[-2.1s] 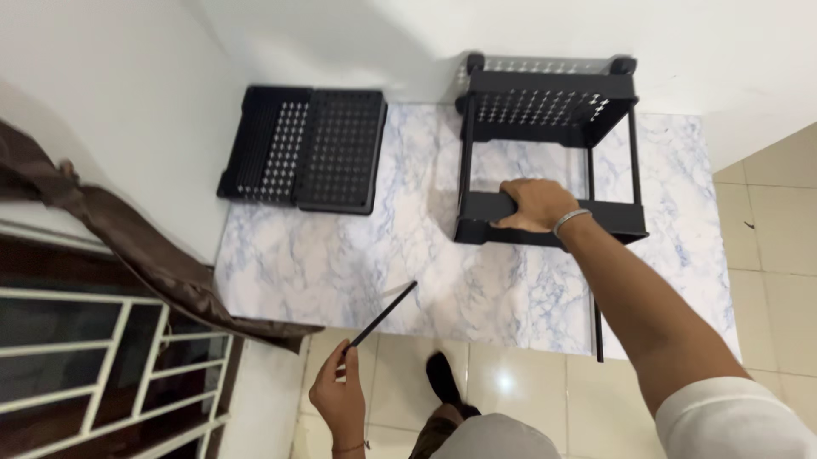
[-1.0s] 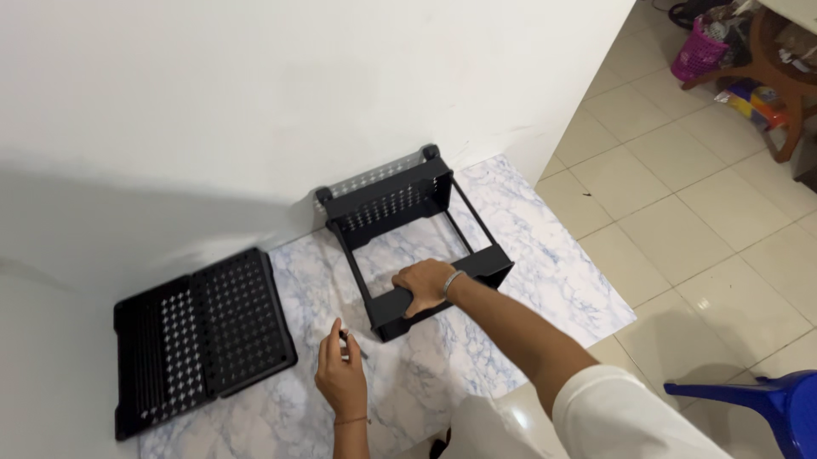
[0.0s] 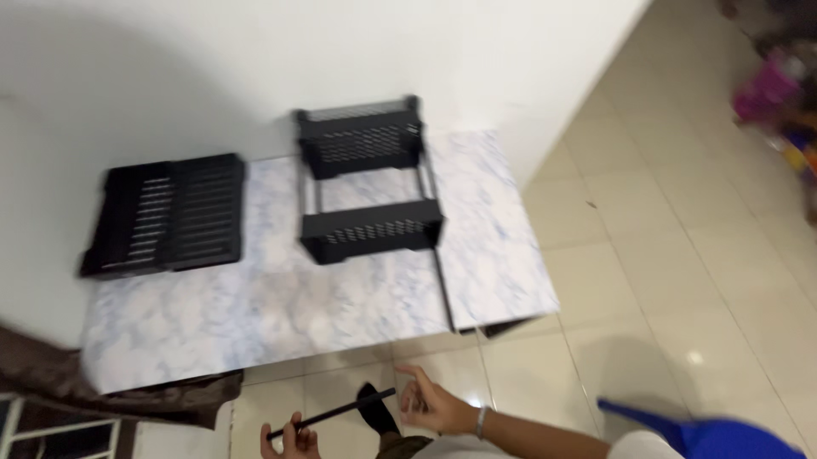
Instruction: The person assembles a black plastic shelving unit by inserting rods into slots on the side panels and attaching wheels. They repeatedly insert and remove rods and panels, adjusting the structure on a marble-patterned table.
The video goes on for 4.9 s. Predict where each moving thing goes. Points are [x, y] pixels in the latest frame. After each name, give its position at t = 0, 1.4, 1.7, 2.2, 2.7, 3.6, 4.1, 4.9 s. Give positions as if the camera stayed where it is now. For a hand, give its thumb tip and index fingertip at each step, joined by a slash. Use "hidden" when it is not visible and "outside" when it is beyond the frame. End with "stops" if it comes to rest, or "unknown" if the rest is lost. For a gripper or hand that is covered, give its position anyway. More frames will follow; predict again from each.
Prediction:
black rod: [332, 413] outside [333, 452] [368, 374] [316, 412] [206, 416] [180, 358] [161, 245]
left hand: [275, 412]/[256, 416] outside outside outside [262, 424]/[274, 413] [165, 448]/[172, 440] [123, 365]/[137, 357] [122, 237]/[117, 233]
right hand: [407, 411]/[400, 364] outside outside [344, 403]/[340, 391] [288, 438]/[297, 431] [144, 417]/[153, 420] [252, 282]/[255, 276] [260, 226]/[262, 222]

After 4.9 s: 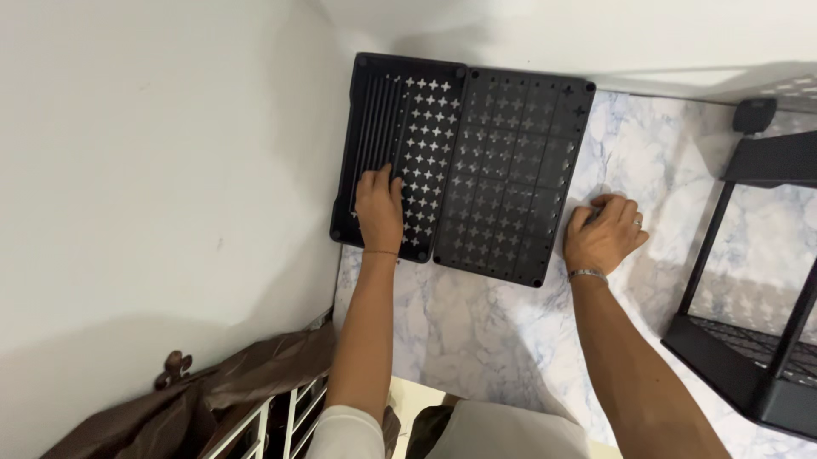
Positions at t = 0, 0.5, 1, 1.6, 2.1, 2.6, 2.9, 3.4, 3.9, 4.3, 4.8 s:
left hand: [397, 176]/[387, 164] [392, 159]/[389, 147] [390, 179]/[385, 165] [399, 399]/[404, 387] [369, 424]/[373, 408] outside outside outside [568, 427]/[571, 409] outside/[815, 455] outside
right hand: [588, 209]/[596, 205] [592, 208]/[599, 204] [593, 202]/[602, 198] [596, 217]/[605, 203] [561, 449]/[582, 441] outside/[619, 455] outside outside outside outside outside

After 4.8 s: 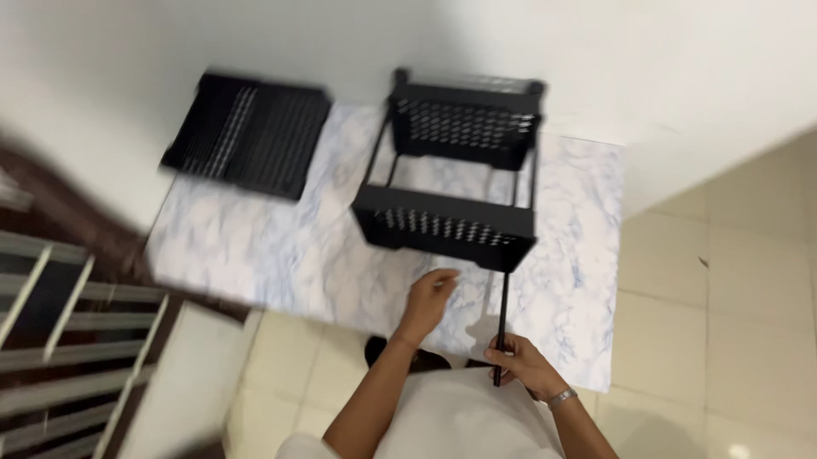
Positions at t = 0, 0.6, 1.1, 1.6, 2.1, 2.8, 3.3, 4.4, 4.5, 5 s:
black two-tier wheeled shelf unit: [457, 176] [448, 152] [439, 154] [389, 141] [358, 114] [350, 132] [350, 117] [364, 118] [368, 112] [360, 122]
black rod: [503, 326] [496, 311] [465, 317] [382, 299] [358, 274] [376, 267] [350, 246] [371, 237] [364, 250] [354, 264]
left hand: [452, 282]/[456, 275] [511, 294]/[492, 260] [478, 281]/[474, 252] [393, 259]/[404, 225] [357, 228]/[374, 195] [338, 218]/[356, 199] [331, 283]/[337, 254] [349, 277]/[367, 261] [355, 293]/[346, 268] [344, 320]/[332, 307]
right hand: [485, 349]/[487, 350] [479, 350]/[487, 345] [498, 283]/[496, 259] [426, 190]/[436, 173] [386, 151]/[399, 133] [377, 146]/[388, 135] [383, 135]/[394, 125] [398, 109]/[395, 108] [401, 110]/[399, 104] [402, 113]/[402, 110]

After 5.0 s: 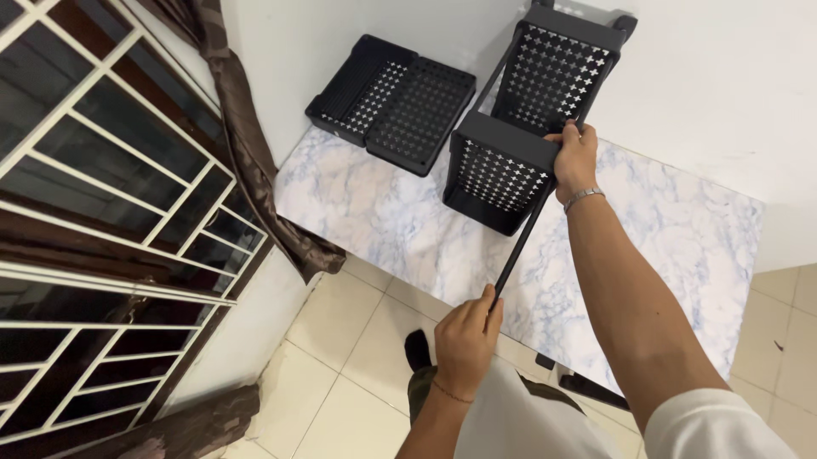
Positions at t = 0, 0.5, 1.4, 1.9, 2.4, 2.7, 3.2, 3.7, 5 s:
black two-tier wheeled shelf unit: [530, 121] [531, 117] [530, 139] stops
black rod: [518, 249] [503, 261] [412, 401] outside outside outside [576, 418] [508, 416] [531, 407]
left hand: [501, 300]/[491, 283] [459, 316]/[459, 313] outside outside [321, 453]/[322, 425] [408, 428]/[411, 402] [409, 353]/[409, 339] [372, 292]/[376, 282] [424, 334]/[432, 323]
right hand: [572, 124]/[567, 122] [577, 117]/[570, 113] [525, 389]/[515, 385] outside outside outside [574, 416]/[565, 395] [499, 411]/[501, 405] [514, 380]/[504, 369]

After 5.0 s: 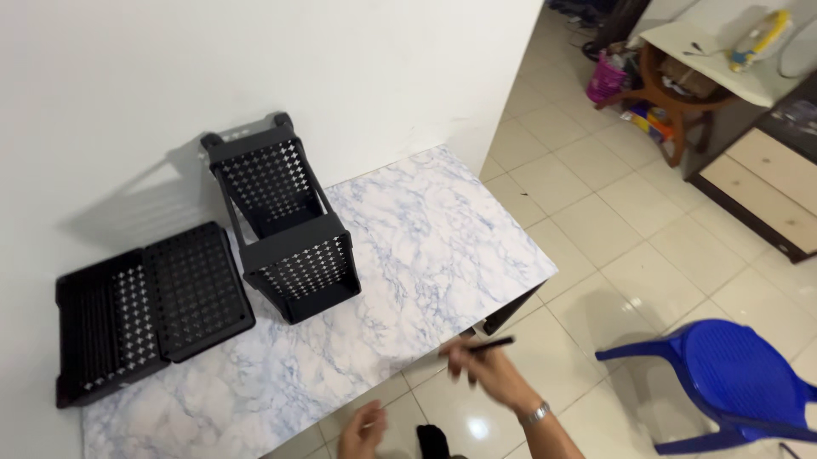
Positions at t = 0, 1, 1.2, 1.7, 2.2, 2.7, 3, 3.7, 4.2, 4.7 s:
black rod: [477, 347] [269, 380] [206, 381] [127, 329] [126, 335] [113, 332] [95, 333] hidden hidden hidden
left hand: [384, 414]/[379, 400] [118, 361]/[108, 351] [128, 361]/[113, 339] [123, 364]/[113, 343] [117, 355]/[110, 340] [114, 355]/[106, 342] [107, 368]/[101, 359] [358, 375]/[357, 363] [428, 374]/[430, 363] [298, 402]/[296, 390]
right hand: [454, 348]/[444, 352] [272, 394]/[275, 386] [208, 390]/[214, 387] [132, 339]/[142, 327] [130, 348]/[139, 326] [120, 343]/[129, 323] [143, 378]/[143, 371] [539, 421]/[540, 406] outside [526, 430]/[525, 418]

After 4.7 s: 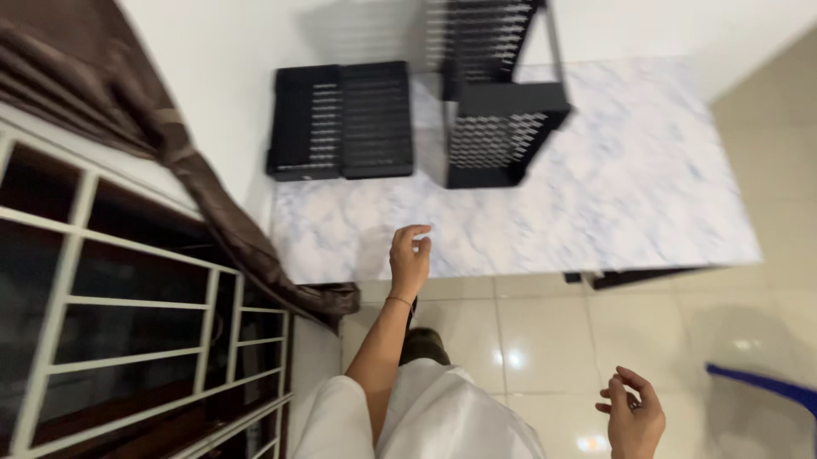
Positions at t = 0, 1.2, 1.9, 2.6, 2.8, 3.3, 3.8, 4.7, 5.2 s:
black two-tier wheeled shelf unit: [500, 89] [500, 89] [500, 89] [500, 89] [500, 89] [494, 71] [493, 66] [564, 185] [601, 246]
left hand: [426, 241]/[428, 232] [302, 140]/[325, 127] [387, 167]/[384, 138] [512, 251]/[512, 233] [494, 220]/[494, 205] [553, 137]/[540, 134] [563, 104]/[539, 108] unknown
right hand: [615, 380]/[618, 371] [481, 244]/[485, 235] [501, 248]/[501, 242] [632, 349]/[628, 341] [644, 343]/[640, 334] [634, 329]/[633, 323] [644, 235]/[639, 231] [749, 219]/[747, 205] [723, 298]/[748, 265]

